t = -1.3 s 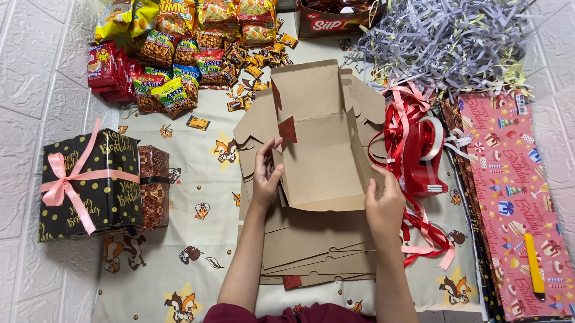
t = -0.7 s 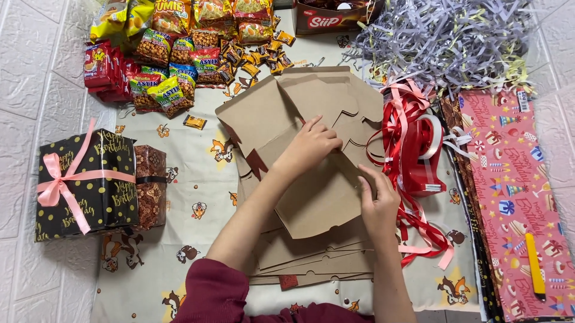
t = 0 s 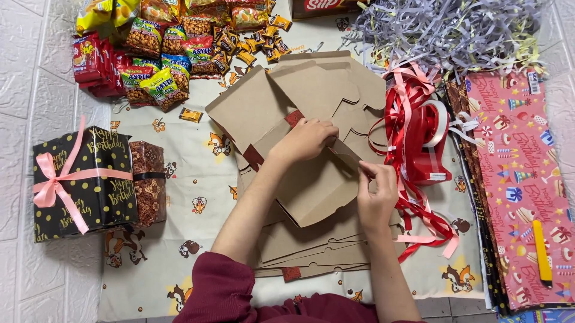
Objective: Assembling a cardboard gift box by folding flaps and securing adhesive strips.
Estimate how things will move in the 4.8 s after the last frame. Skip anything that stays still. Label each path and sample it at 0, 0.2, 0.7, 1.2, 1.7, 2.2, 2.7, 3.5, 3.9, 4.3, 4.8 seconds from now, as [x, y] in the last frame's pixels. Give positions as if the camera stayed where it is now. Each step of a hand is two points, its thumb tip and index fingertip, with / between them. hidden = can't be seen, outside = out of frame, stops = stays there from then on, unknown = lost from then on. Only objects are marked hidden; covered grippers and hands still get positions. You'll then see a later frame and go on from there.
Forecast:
open kraft cardboard box with red tabs: [286, 151] [285, 151] [282, 150] [284, 151] [311, 133] [312, 120] [310, 121] [317, 124] [315, 125] [313, 125] [306, 138]
left hand: [333, 140]/[332, 142] [331, 140]/[331, 142] [337, 142]/[335, 145] [336, 153]/[335, 141] [214, 136]/[217, 126] [278, 157]/[268, 133] [266, 153]/[266, 136] [266, 150]/[268, 138] [265, 152]/[267, 140] [265, 152]/[264, 137] [272, 169]/[263, 150]
right hand: [362, 168]/[362, 162] [361, 168]/[358, 165] [351, 163]/[344, 157] [334, 159]/[339, 141] [375, 163]/[376, 147] [344, 149]/[361, 123] [286, 97]/[291, 82] [271, 141]/[273, 130] [269, 147]/[272, 146] [277, 155]/[272, 151] [351, 150]/[362, 146]

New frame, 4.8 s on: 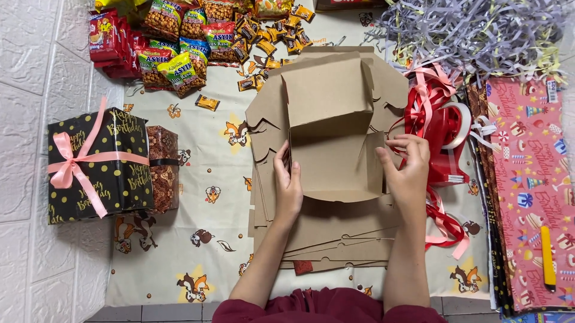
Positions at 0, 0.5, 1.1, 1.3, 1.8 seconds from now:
left hand: [295, 163]/[286, 143] [316, 183]/[312, 161] [309, 182]/[310, 158] stops
right hand: [379, 148]/[390, 144] [387, 136]/[394, 130] [389, 147]/[382, 128] [378, 144]/[380, 140] [382, 145]/[387, 130]

